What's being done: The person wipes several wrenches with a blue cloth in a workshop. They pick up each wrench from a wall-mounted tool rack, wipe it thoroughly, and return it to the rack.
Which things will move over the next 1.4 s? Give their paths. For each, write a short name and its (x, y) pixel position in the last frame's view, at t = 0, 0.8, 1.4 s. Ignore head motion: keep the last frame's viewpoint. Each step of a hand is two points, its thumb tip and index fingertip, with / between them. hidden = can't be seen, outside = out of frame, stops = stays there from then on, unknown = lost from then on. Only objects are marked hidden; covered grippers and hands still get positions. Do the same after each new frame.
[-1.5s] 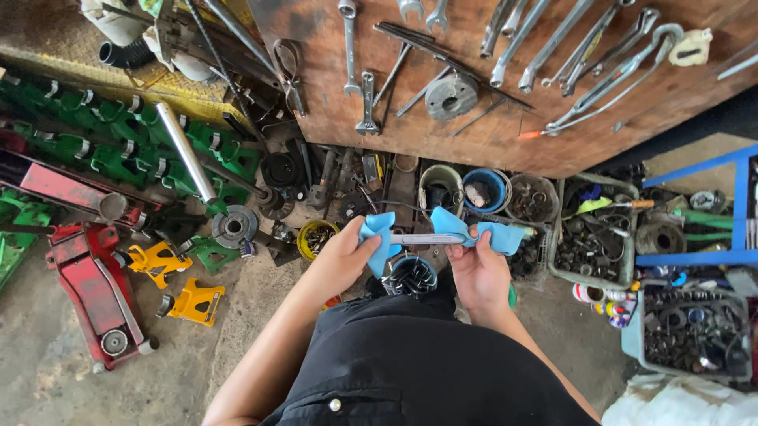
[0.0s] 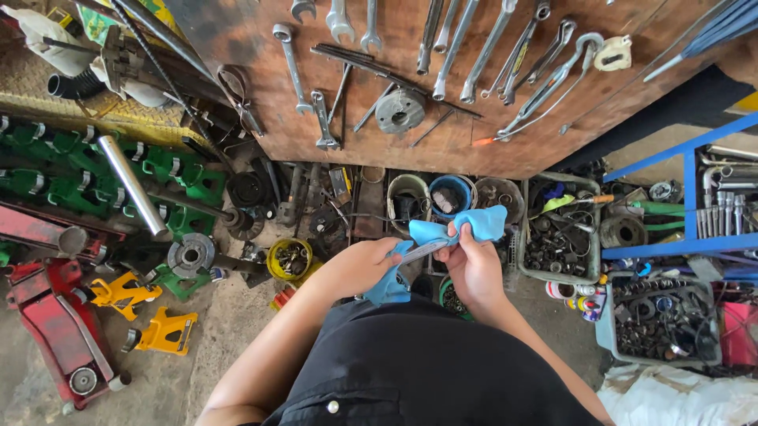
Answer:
silver wrench: (426, 248) (438, 231) (423, 236)
blue cloth: (390, 282) (419, 228) (389, 263)
left hand: (401, 257)/(400, 251) (420, 236)/(409, 210) (391, 243)/(393, 241)
right hand: (469, 225)/(456, 231) (458, 219)/(446, 225) (473, 209)/(460, 215)

